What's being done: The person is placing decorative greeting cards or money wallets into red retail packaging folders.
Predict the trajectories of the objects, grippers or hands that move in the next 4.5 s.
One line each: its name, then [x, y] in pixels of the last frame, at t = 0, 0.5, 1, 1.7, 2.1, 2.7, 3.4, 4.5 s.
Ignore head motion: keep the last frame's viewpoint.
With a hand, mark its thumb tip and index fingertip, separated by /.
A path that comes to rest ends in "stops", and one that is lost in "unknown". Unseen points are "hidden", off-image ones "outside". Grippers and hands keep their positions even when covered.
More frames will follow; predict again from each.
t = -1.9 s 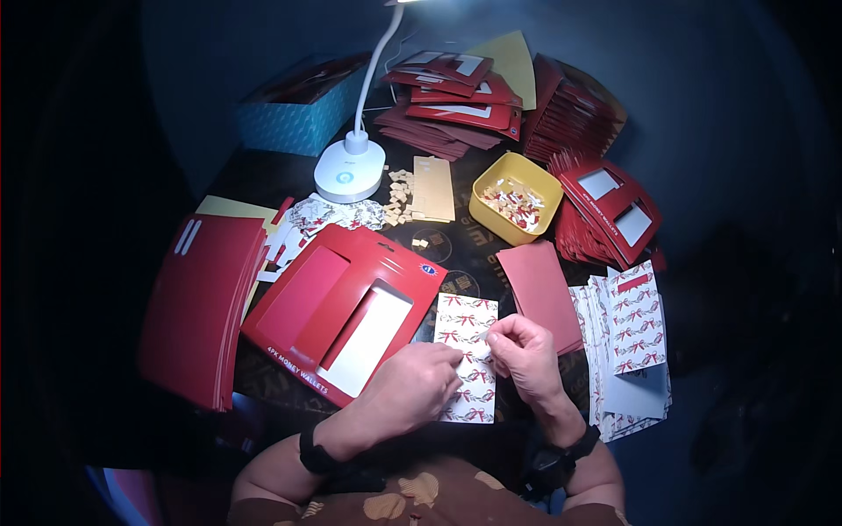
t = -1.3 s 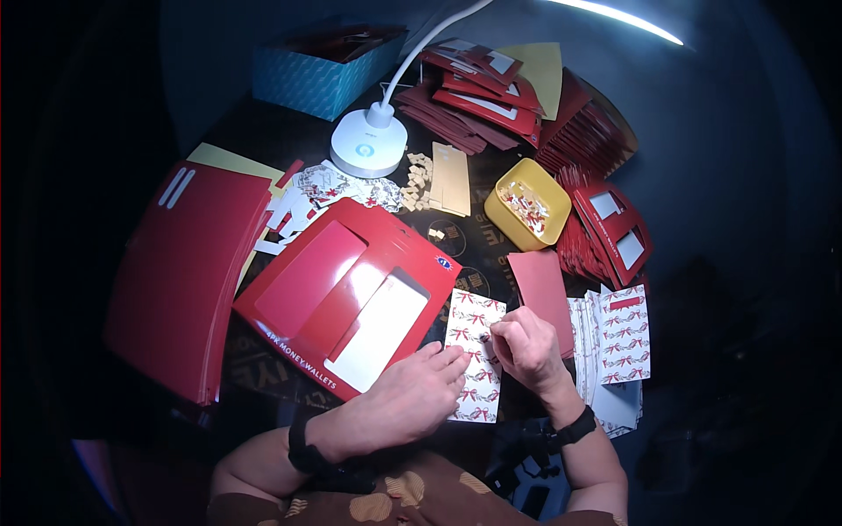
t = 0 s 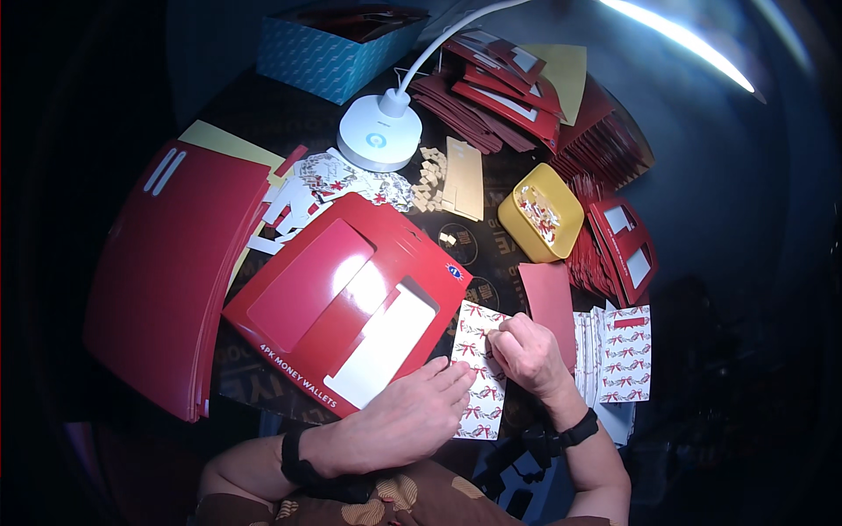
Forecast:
right hand: [494, 343]/[498, 342] [496, 349]/[493, 340] [493, 328]/[495, 328] [487, 327]/[494, 327] [492, 329]/[495, 328] [490, 340]/[494, 334] [489, 330]/[495, 330] [553, 268]/[548, 277]

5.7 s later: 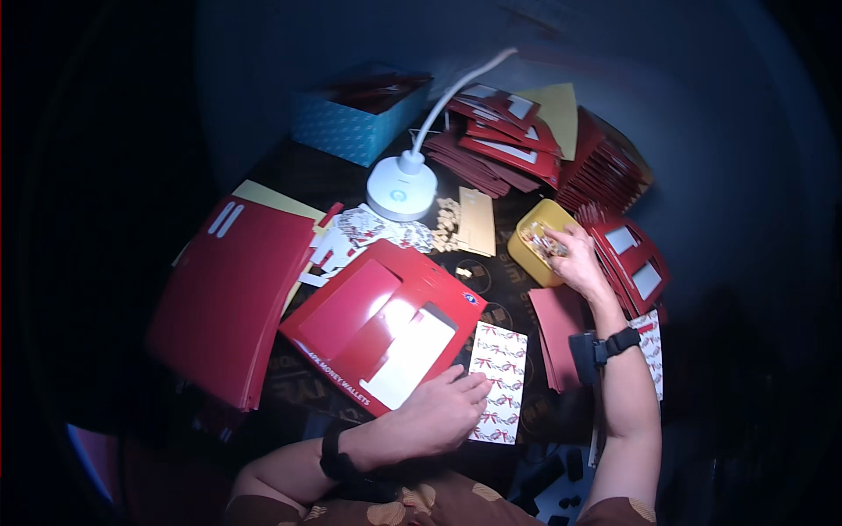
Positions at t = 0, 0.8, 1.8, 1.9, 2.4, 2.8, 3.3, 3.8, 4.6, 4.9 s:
small red greeting label: hidden hidden hidden hidden hidden hidden hidden [425, 328] [511, 360] [510, 361]
left hand: [471, 420]/[476, 404] [471, 418]/[477, 382] [477, 427]/[482, 363] [477, 427]/[480, 369] [487, 407]/[491, 381] [485, 413]/[503, 396] [487, 412]/[476, 400] [478, 417]/[471, 392] [470, 417]/[477, 373] [468, 417]/[476, 374]
right hand: [552, 255]/[551, 234] [494, 416]/[506, 354] [505, 381]/[510, 343] [502, 368]/[505, 337] [366, 296]/[365, 289] [319, 274]/[328, 265] [329, 234]/[332, 230] [434, 324]/[425, 319] [527, 368]/[526, 358] [526, 371]/[525, 359]

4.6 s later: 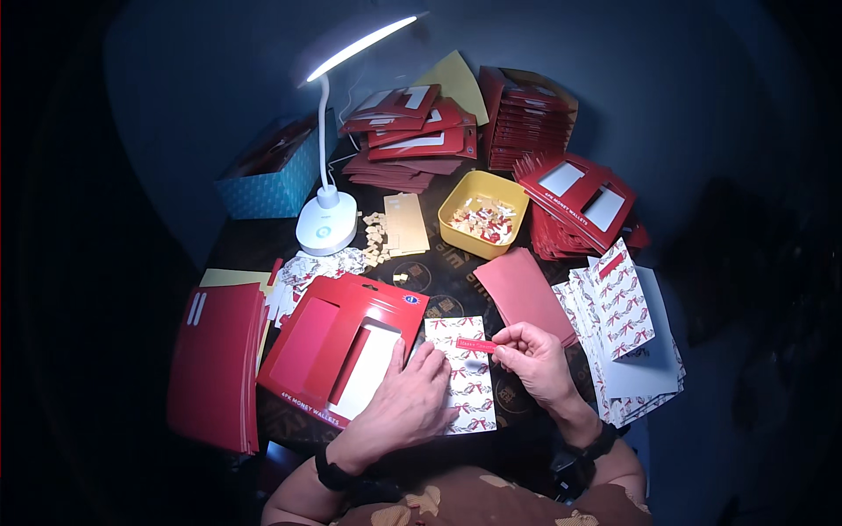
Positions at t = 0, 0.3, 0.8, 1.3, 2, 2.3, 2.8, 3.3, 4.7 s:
small red greeting label: [476, 346] [476, 347] [473, 366] [475, 362] [456, 336] stops
left hand: [454, 413]/[447, 369] [452, 413]/[445, 370] [457, 411]/[447, 369] [456, 410]/[445, 369] [454, 413]/[446, 368] [453, 416]/[446, 368] [451, 416]/[445, 369] [451, 415]/[444, 369] [477, 394]/[452, 340]
right hand: [496, 349]/[492, 339] [496, 351]/[492, 340] [493, 366]/[490, 360] [495, 366]/[496, 357] [478, 340]/[477, 328] [475, 341]/[474, 329] [475, 341]/[474, 331] [474, 340]/[472, 331] [477, 357]/[470, 334]

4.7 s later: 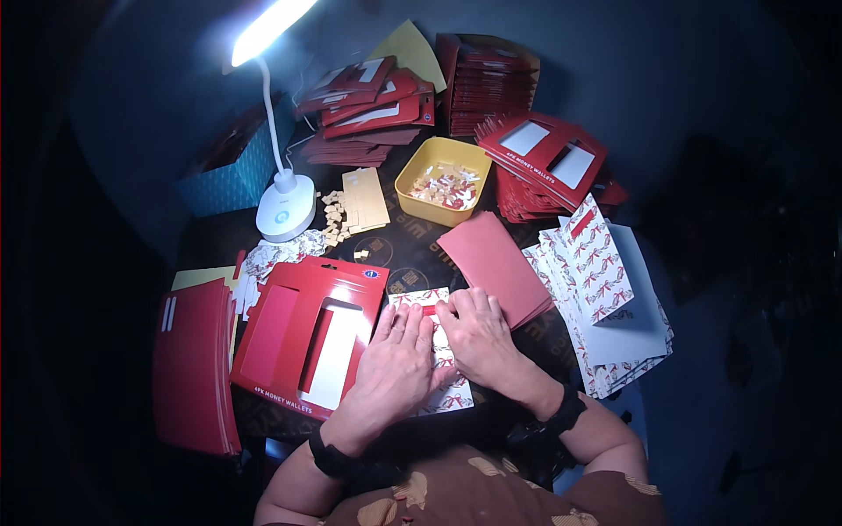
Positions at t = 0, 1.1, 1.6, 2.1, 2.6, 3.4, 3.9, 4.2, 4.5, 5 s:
small red greeting label: [428, 310] [411, 303] stops
red envelopes: hidden [485, 266] [489, 266] [487, 267] [485, 268] [352, 310] [346, 323] [344, 326] stops
left hand: [454, 370]/[422, 315] [442, 368]/[426, 333] [442, 368]/[431, 338] [433, 367]/[422, 342] [426, 366]/[420, 344] [340, 308]/[362, 300] [329, 317]/[338, 297] [327, 317]/[335, 300] stops
right hand: [450, 330]/[440, 307] [495, 281]/[516, 270] [505, 276]/[525, 254] [489, 288]/[521, 253] [494, 285]/[524, 244] [473, 292]/[501, 254] [475, 288]/[501, 274] [477, 281]/[502, 275] [483, 276]/[504, 267] [488, 267]/[502, 267]

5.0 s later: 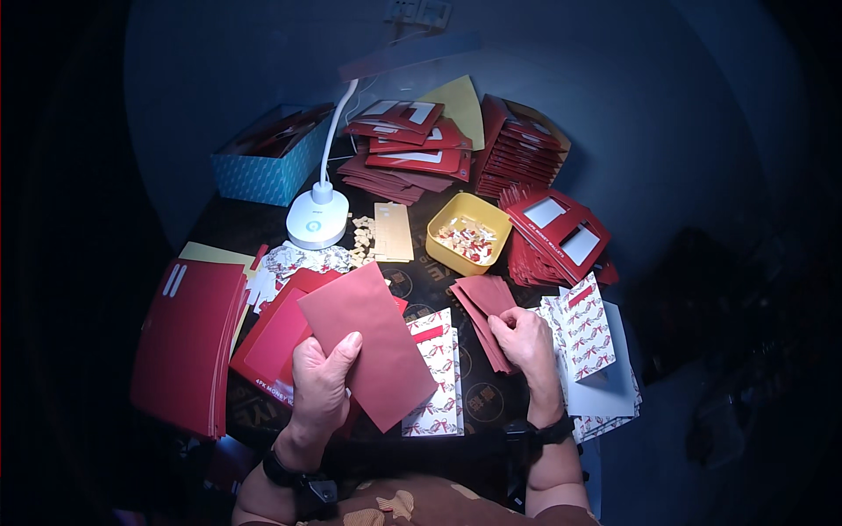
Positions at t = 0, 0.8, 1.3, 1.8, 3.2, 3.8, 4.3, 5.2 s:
bow-patterned money wallet card: [438, 372] [438, 372] [438, 372] [438, 372] [461, 400] [429, 365] [399, 357] [359, 354]
small red greeting label: [428, 334] [428, 334] [428, 334] [428, 334] [465, 369] [425, 335] [381, 319] [337, 312]
red envelopes: [368, 346] [416, 362] [404, 376] [330, 357] [333, 361] [367, 335] [426, 301] hidden
red envelopes: [491, 316] [491, 338] hidden hidden hidden hidden hidden hidden
left hand: [353, 335]/[365, 321] [392, 344]/[401, 321] [379, 356]/[375, 320] [296, 333]/[302, 306] [326, 346]/[330, 325] [371, 346]/[393, 325] [386, 356]/[388, 321] [337, 351]/[342, 314]
right hand: [493, 319]/[502, 321] [520, 347]/[508, 356] [489, 383]/[484, 373] [588, 351]/[613, 332] [484, 416]/[473, 401] [444, 383]/[451, 355] [503, 360]/[513, 330] [593, 346]/[593, 341]

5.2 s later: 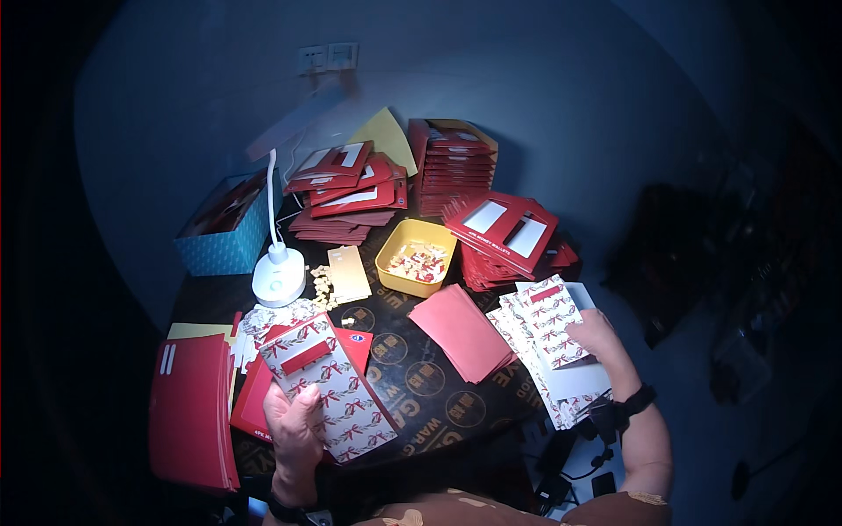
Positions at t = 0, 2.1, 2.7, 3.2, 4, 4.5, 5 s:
bow-patterned money wallet card: [556, 321] [366, 395] [400, 393] [402, 386] [401, 379] [406, 372] [437, 411]
left hand: [311, 389]/[309, 356] [358, 398]/[356, 369] [378, 395]/[374, 375] [377, 395]/[379, 374] [385, 400]/[379, 367] [383, 399]/[383, 373] [398, 429]/[405, 413]
right hand: [567, 329]/[568, 323] [425, 360]/[399, 354] [421, 388]/[412, 371] [425, 389]/[417, 373] [424, 394]/[412, 376] [424, 400]/[417, 375] [466, 404]/[458, 397]

